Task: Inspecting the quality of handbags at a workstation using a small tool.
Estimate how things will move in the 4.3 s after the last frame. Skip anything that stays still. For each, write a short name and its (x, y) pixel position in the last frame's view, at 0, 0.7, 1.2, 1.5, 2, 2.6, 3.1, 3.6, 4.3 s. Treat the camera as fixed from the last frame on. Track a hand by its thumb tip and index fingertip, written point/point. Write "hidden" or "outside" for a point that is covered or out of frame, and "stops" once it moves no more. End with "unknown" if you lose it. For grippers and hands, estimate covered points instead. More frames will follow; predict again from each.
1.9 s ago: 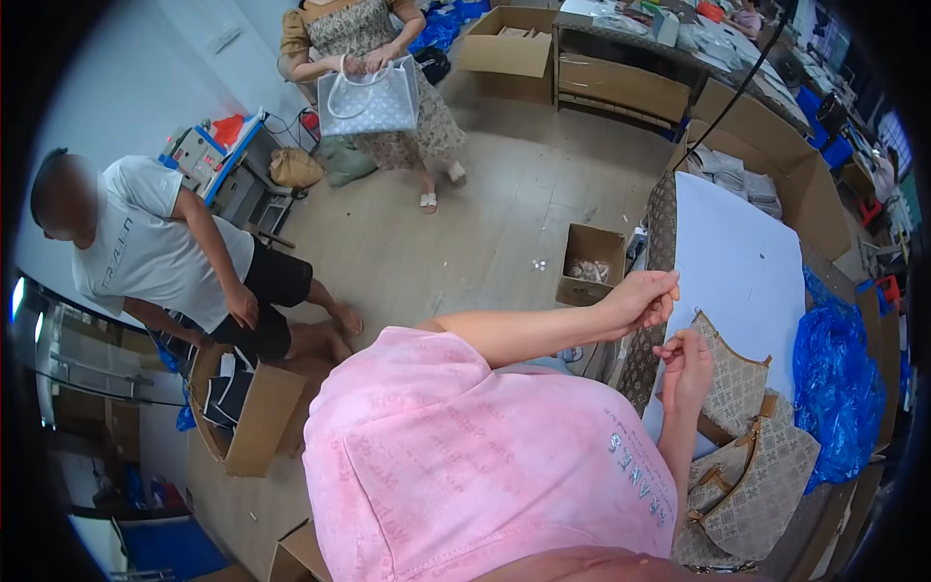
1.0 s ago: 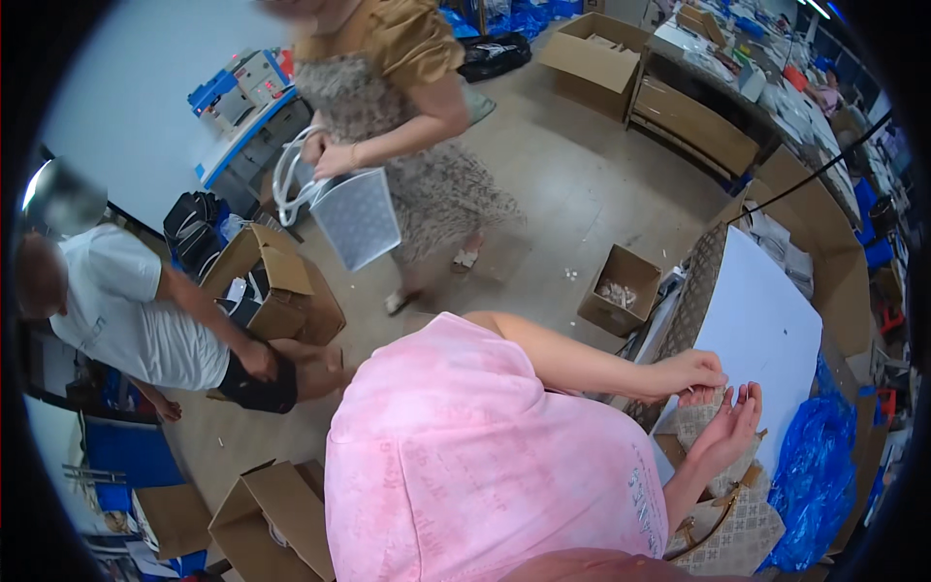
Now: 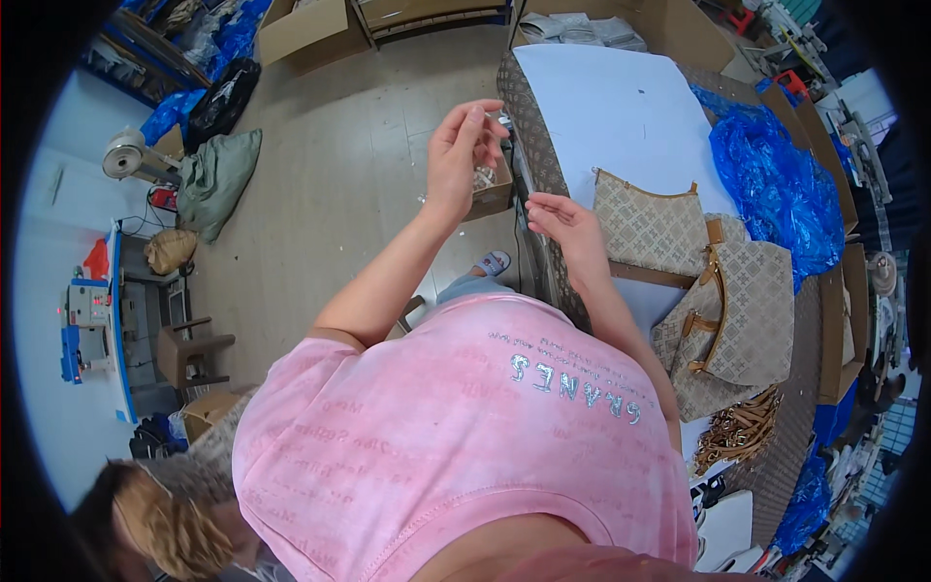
left hand: (476, 110)/(498, 107) (531, 81)/(543, 74) (601, 132)/(611, 143) (560, 120)/(575, 137) (489, 62)/(511, 74) (471, 62)/(484, 66) (463, 65)/(472, 63) (465, 66)/(470, 65) (435, 62)/(431, 65)
right hand: (535, 211)/(532, 200) (515, 148)/(511, 145) (602, 167)/(604, 176) (568, 137)/(585, 148) (527, 71)/(519, 76) (496, 61)/(485, 66) (479, 67)/(477, 73) (477, 64)/(466, 78) (445, 78)/(443, 80)

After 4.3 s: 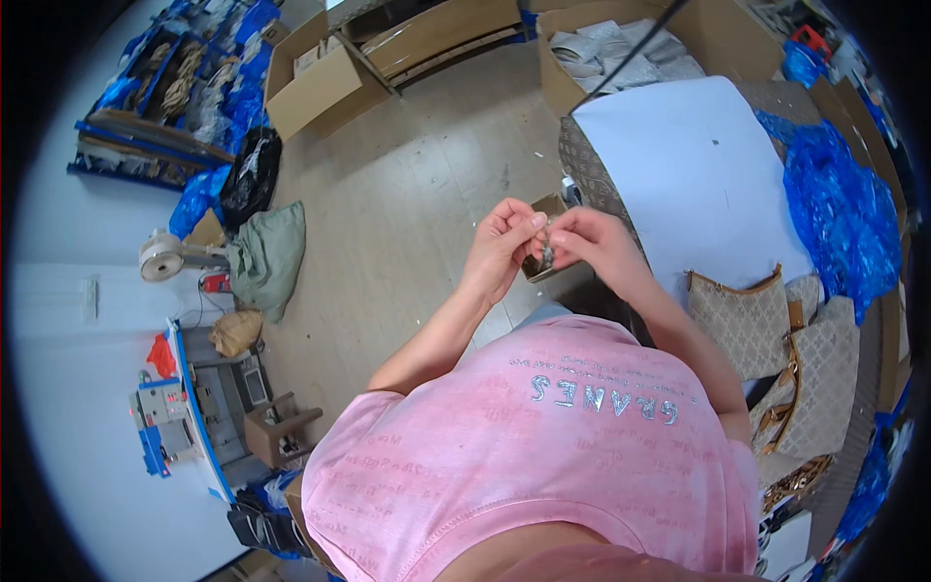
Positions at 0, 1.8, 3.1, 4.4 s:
brown plastic stool: hidden hidden (531, 475) (543, 425)
left hand: (539, 217)/(534, 218) (633, 327)/(650, 320) (686, 370)/(692, 368) (662, 195)/(670, 191)
right hand: (556, 240)/(548, 231) (608, 384)/(609, 389) (576, 450)/(572, 447) (556, 406)/(539, 407)

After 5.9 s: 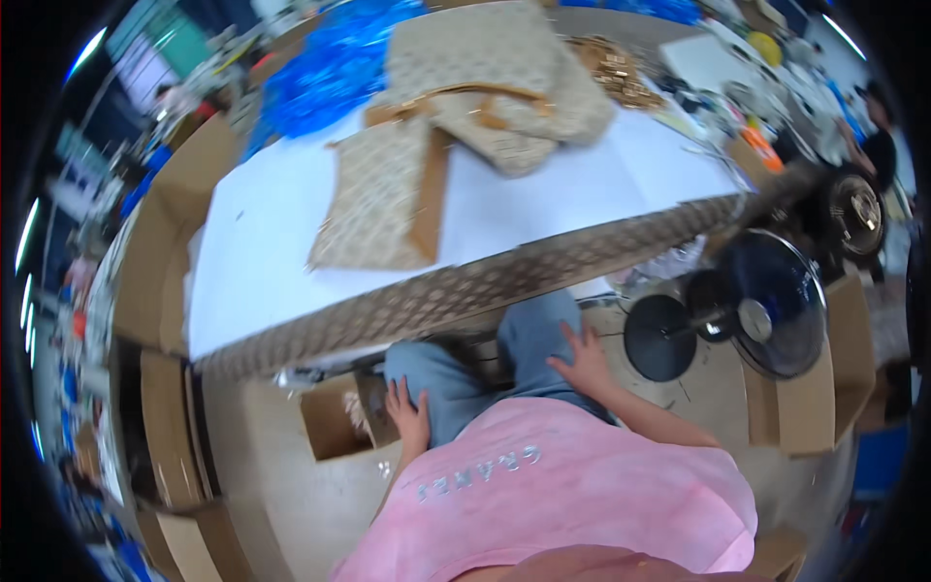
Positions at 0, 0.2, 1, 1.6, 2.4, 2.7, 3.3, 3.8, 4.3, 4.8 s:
beige patterned handbag with tan trim: (381, 196) (381, 196) (378, 206) (286, 294) (347, 279) (336, 272) (431, 343) (419, 357) stops
left hand: (425, 393)/(406, 383) (422, 394)/(397, 390) (268, 176)/(283, 194) (122, 247)/(148, 260) (257, 250)/(272, 264) (263, 251)/(279, 263) (361, 347)/(345, 346) (319, 350)/(310, 324) (324, 338)/(334, 316) (330, 328)/(340, 309)
right hand: (550, 364)/(564, 323) (539, 346)/(555, 298) (557, 331)/(571, 294) (434, 280)/(409, 252) (433, 220)/(416, 213) (410, 238)/(397, 196) (500, 346)/(481, 292) (518, 359)/(492, 313) (408, 291)/(398, 277) (371, 295)/(364, 286)

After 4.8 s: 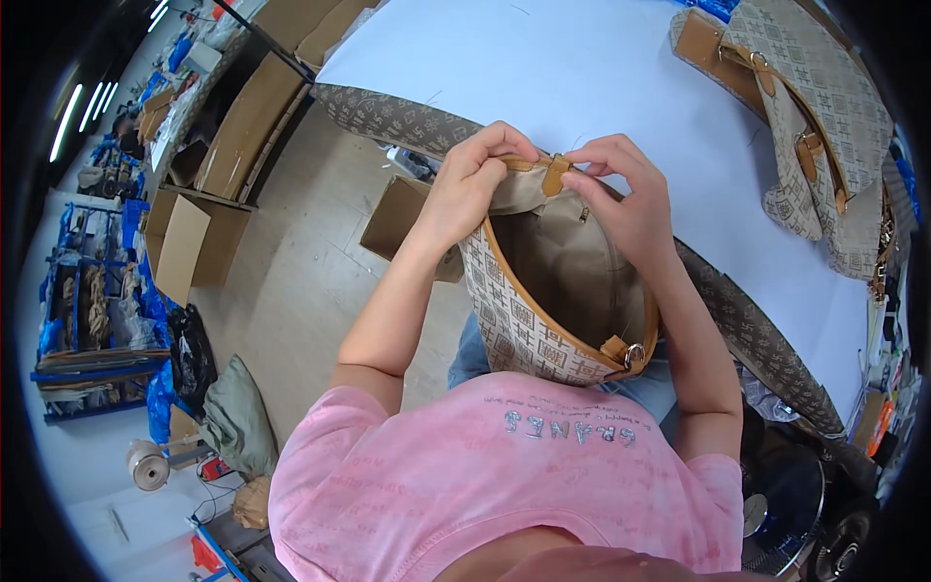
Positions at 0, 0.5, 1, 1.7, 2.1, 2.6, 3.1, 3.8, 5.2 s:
beige patterned handbag with tan trim: (560, 276) (563, 280) (564, 278) (557, 275) (553, 274) (557, 271) (556, 273) (538, 273) (569, 296)
left hand: (501, 164)/(529, 156) (550, 188)/(547, 159) (545, 174)/(540, 144) (579, 212)/(587, 198) (572, 190)/(579, 176) (579, 196)/(577, 193) (573, 192)/(570, 195) (544, 199)/(550, 185) (551, 267)/(550, 265)
right hand: (576, 175)/(578, 161) (588, 210)/(581, 207) (597, 211)/(588, 173) (616, 272)/(614, 239) (613, 268)/(609, 239) (620, 269)/(616, 241) (598, 226)/(593, 222) (802, 243)/(797, 232) (878, 303)/(880, 270)

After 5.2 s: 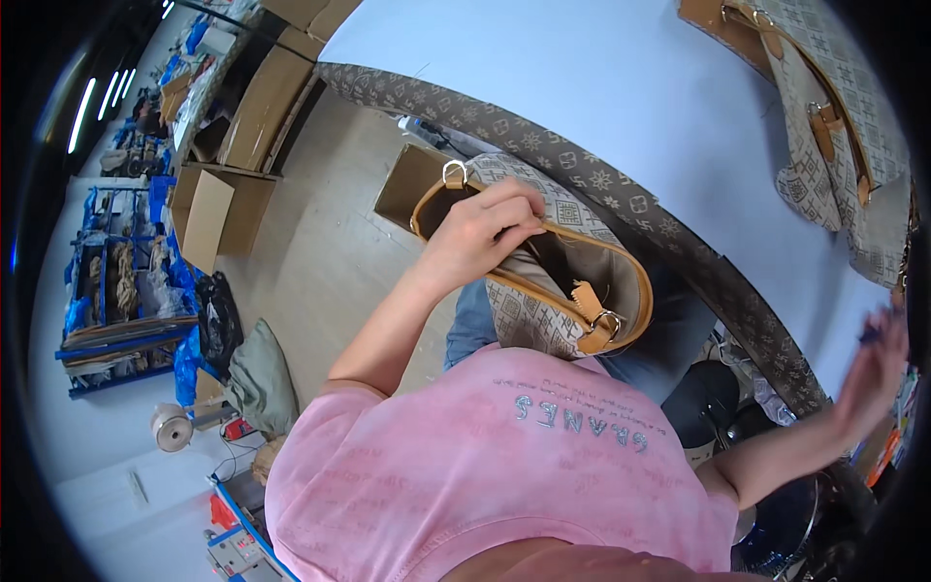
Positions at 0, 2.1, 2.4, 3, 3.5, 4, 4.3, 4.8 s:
beige patterned handbag with tan trim: (541, 262) (517, 255) (519, 256) (534, 249) (546, 233) stops
blue-handled thread snips: (871, 333) (586, 227) (589, 229) (592, 175) (627, 144) (614, 177) (607, 173) (602, 165)
left hand: (525, 231)/(521, 228) (515, 218)/(509, 214) (519, 219)/(514, 216) (539, 181)/(540, 175) (571, 142)/(570, 136) stops
right hand: (897, 323)/(904, 284) (580, 235)/(571, 196) (586, 237)/(577, 199) (587, 190)/(580, 151) (624, 164)/(622, 132) (617, 187)/(609, 146) (613, 184)/(604, 145) (612, 179)/(597, 142)

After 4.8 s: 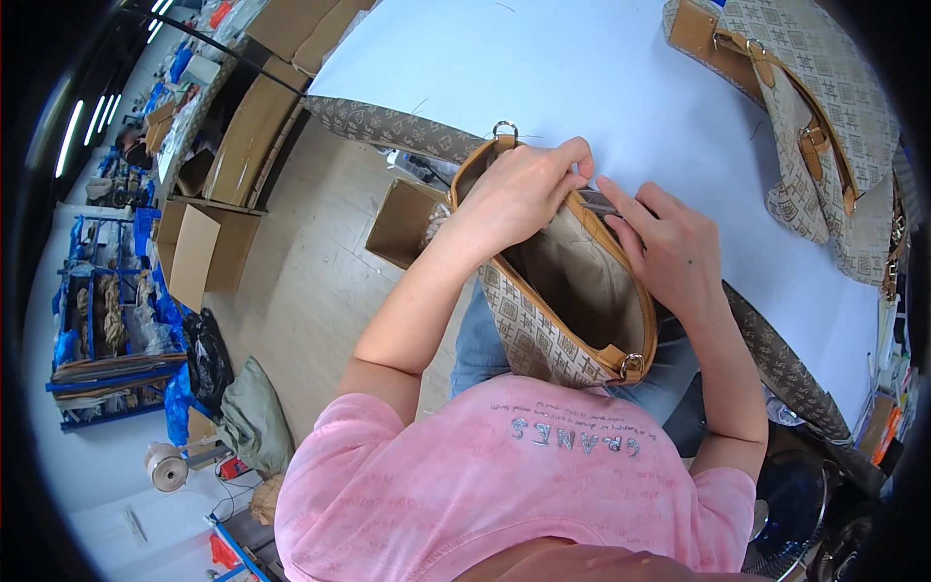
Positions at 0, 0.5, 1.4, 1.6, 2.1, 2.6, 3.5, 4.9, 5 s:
beige patterned handbag with tan trim: (559, 274) (554, 268) (541, 282) (534, 292) (525, 294) (526, 291) (536, 290) (516, 267) (514, 269)
blue-handled thread snips: (608, 205) (621, 190) (613, 219) (602, 224) (572, 227) (603, 222) (634, 192) (637, 208) (638, 212)
left hand: (582, 179)/(575, 171) (573, 172)/(568, 173) (544, 223)/(544, 215) (534, 239)/(530, 234) (522, 254)/(518, 253) (519, 261)/(514, 259) (542, 213)/(543, 201) (523, 296)/(495, 247) (523, 293)/(502, 252)
right hand: (617, 218)/(603, 182) (611, 210)/(610, 166) (586, 241)/(584, 228) (577, 245)/(576, 234) (549, 249)/(557, 233) (562, 240)/(575, 227) (604, 204)/(613, 201) (598, 220)/(607, 226) (594, 227)/(606, 228)

